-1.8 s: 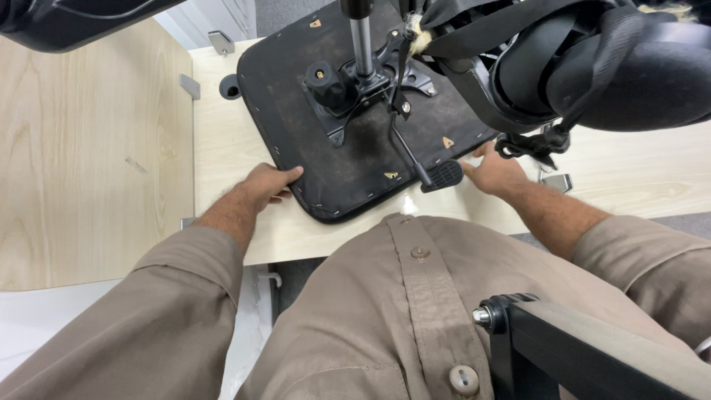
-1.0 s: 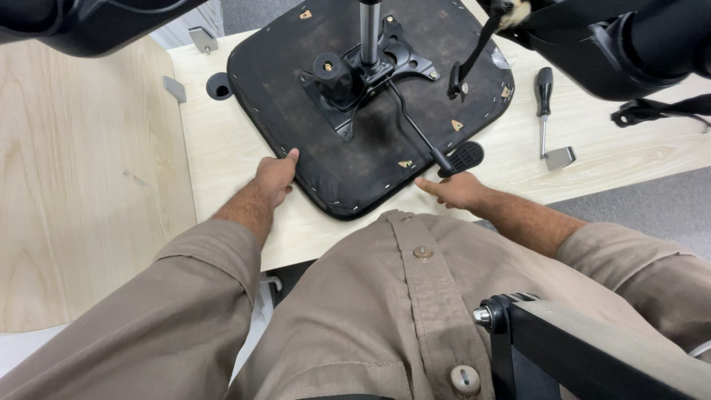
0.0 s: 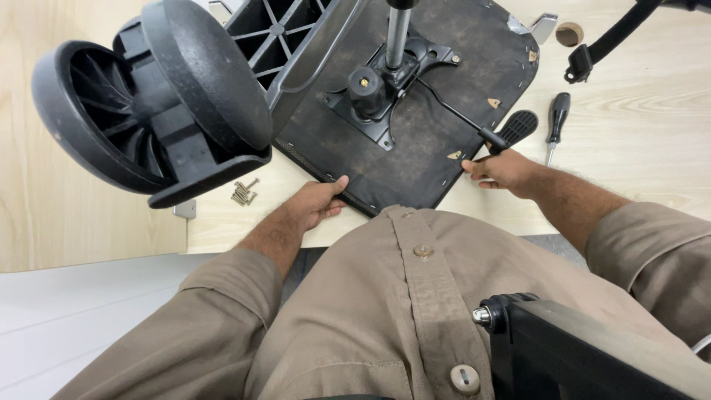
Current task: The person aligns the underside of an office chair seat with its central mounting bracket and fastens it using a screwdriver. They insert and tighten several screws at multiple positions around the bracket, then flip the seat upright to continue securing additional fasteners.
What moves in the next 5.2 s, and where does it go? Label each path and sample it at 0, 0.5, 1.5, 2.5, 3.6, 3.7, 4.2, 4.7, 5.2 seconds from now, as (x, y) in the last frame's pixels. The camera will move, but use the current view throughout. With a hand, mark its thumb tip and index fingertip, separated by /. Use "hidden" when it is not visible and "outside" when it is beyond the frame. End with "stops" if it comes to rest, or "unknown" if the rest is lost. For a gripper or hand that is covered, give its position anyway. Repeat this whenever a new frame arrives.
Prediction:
black office chair seat with mounting bracket: (394, 87) (393, 85) (410, 90) (385, 91) (383, 79) (382, 80) (381, 86) (377, 94) (358, 100)
black star-shaped chair base with casters: (278, 50) (278, 50) (326, 41) (215, 19) (250, 62) stops
left hand: (347, 179)/(348, 191) (309, 156)/(299, 182) (372, 104)/(348, 60) (258, 61)/(263, 45) (285, 138)/(253, 116) (286, 142)/(253, 120) (296, 161)/(256, 144) (300, 175)/(258, 160) (295, 193)/(251, 177)
right hand: (464, 164)/(468, 168) (457, 166)/(463, 183) (445, 188)/(459, 189) (447, 186)/(465, 186) (444, 183)/(471, 166) (446, 183)/(471, 164) (459, 178)/(476, 158) (466, 170)/(479, 148) (459, 166)/(474, 137)

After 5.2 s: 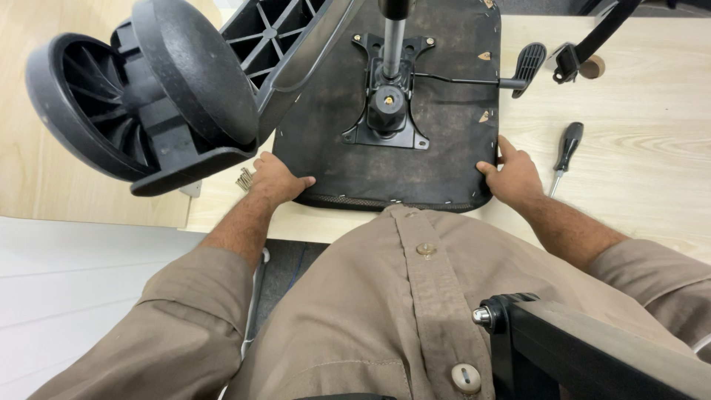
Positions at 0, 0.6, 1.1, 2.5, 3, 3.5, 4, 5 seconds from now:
black star-shaped chair base with casters: (283, 50) (283, 50) (283, 50) (268, 22) outside outside outside outside
left hand: (312, 183)/(268, 164) (350, 165)/(338, 129) (347, 165)/(342, 128) (313, 72)/(322, 74) (275, 43)/(290, 46) (228, 5)/outside (245, 130)/(237, 130) (273, 188)/(262, 175)
right hand: (481, 167)/(498, 138) (435, 167)/(436, 133) (434, 172)/(429, 135) (439, 178)/(437, 136) (440, 178)/(434, 137) (438, 177)/(430, 139) (493, 151)/(489, 140) (559, 187)/(562, 185)

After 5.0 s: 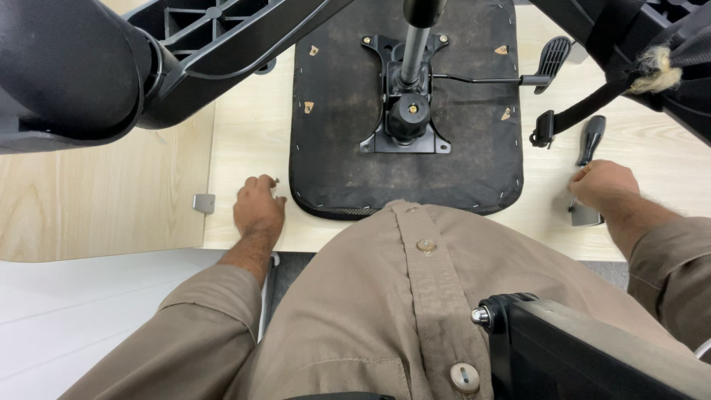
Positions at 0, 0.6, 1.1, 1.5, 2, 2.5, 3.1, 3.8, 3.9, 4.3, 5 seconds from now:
black-handled screwdriver: (588, 152) (571, 117) (539, 116) (506, 107) (480, 120) (478, 121) (479, 120) (483, 122) (482, 123) (478, 128) (484, 125)
small metal screw: hidden hidden hidden (348, 147) (365, 144) (367, 144) (369, 142) (362, 145) (361, 146) stops
left hand: (284, 200)/(273, 187) (283, 202)/(276, 200) (269, 188)/(264, 185) (350, 150)/(350, 142) (362, 142)/(365, 140) (363, 143)/(366, 144) (370, 153)/(361, 148) (362, 153)/(363, 141) (365, 155)/(362, 136) (363, 147)/(361, 138) (360, 159)/(350, 142)
right hand: (572, 188)/(574, 186) (561, 161)/(579, 145) (499, 158)/(500, 148) (467, 100)/(464, 116) (445, 114)/(442, 137) (446, 115)/(446, 138) (445, 116)/(448, 135) (447, 119)/(451, 141) stops

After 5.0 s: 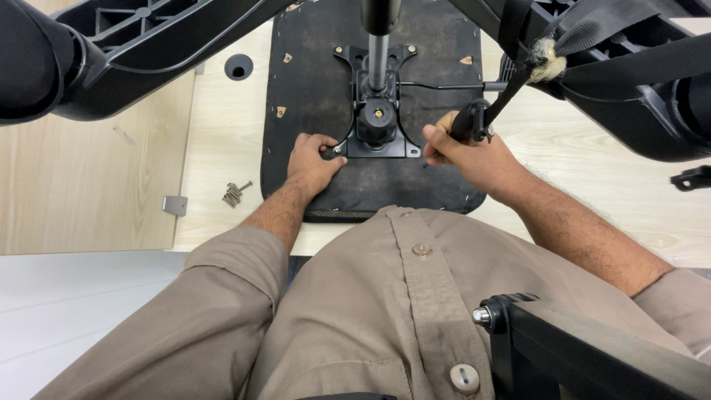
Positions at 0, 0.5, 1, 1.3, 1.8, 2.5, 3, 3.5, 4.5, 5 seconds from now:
black star-shaped chair base with casters: (172, 36) (172, 36) (172, 36) (172, 36) (172, 36) (164, 38) (178, 1) outside stops
black-handled screwdriver: (461, 128) (474, 131) (449, 152) (450, 152) (445, 153) (447, 142) (444, 119) (439, 115) (414, 112) (402, 105)
small metal screw: (338, 150) (337, 147) (340, 149) (341, 148) (375, 150) stops
left hand: (344, 163)/(334, 146) (335, 155)/(333, 145) (334, 152)/(334, 149) (333, 151)/(334, 148) (331, 144)/(329, 140) (206, 35)/(240, 31) outside/(275, 18) (363, 162)/(360, 139) (389, 95)/(380, 105) (417, 98)/(392, 68)
right hand: (427, 128)/(433, 149) (445, 131)/(444, 145) (429, 154)/(425, 149) (429, 156)/(427, 148) (428, 159)/(426, 151) (430, 142)/(439, 154) (435, 123)/(439, 116) (436, 122)/(452, 98) (404, 126)/(426, 105) (394, 123)/(403, 64)

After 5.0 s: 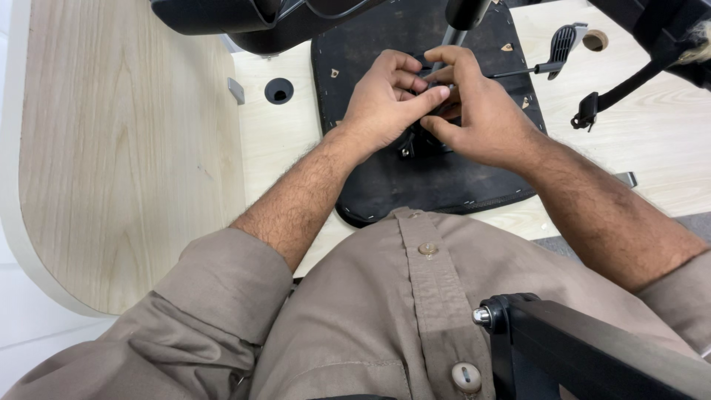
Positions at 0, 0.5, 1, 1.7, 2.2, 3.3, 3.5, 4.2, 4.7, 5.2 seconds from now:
left hand: (444, 94)/(418, 67) (431, 88)/(407, 68) (429, 86)/(403, 69) (433, 89)/(406, 78) (423, 86)/(397, 68) (428, 87)/(411, 72) (433, 84)/(409, 71) (430, 85)/(409, 62) (431, 89)/(410, 78) (434, 89)/(412, 69)
right hand: (422, 121)/(429, 62) (410, 118)/(415, 81) (412, 112)/(424, 74) (421, 101)/(425, 76) (417, 106)/(414, 82) (419, 105)/(416, 75) (420, 105)/(430, 82) (420, 101)/(412, 73) (418, 113)/(411, 86) (422, 107)/(419, 85)

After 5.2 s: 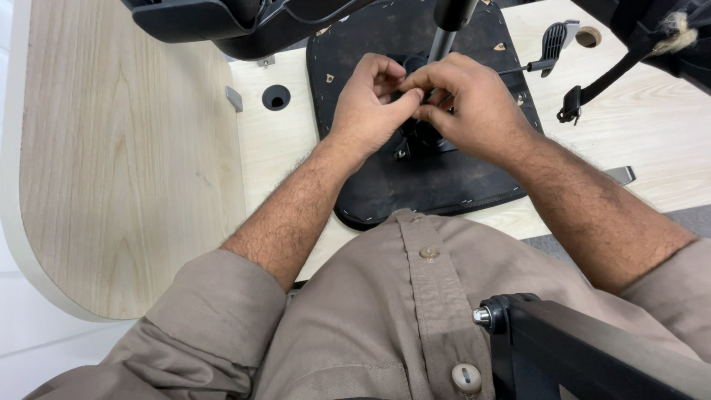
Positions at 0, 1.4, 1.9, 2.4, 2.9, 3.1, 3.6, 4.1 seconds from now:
black-handled screwdriver: (416, 104) (410, 103) (410, 100) (389, 192) hidden hidden hidden hidden
left hand: (426, 92)/(403, 72) (430, 99)/(404, 84) (422, 93)/(401, 78) (417, 106)/(404, 92) (316, 183)/(309, 189) (297, 234)/(294, 243) (291, 255)/(286, 252) (298, 251)/(280, 244)
right hand: (415, 111)/(411, 88) (418, 110)/(422, 90) (413, 107)/(421, 84) (415, 131)/(412, 106) (427, 154)/(432, 139) (427, 150)/(431, 138) (423, 158)/(427, 146) (426, 158)/(430, 145)

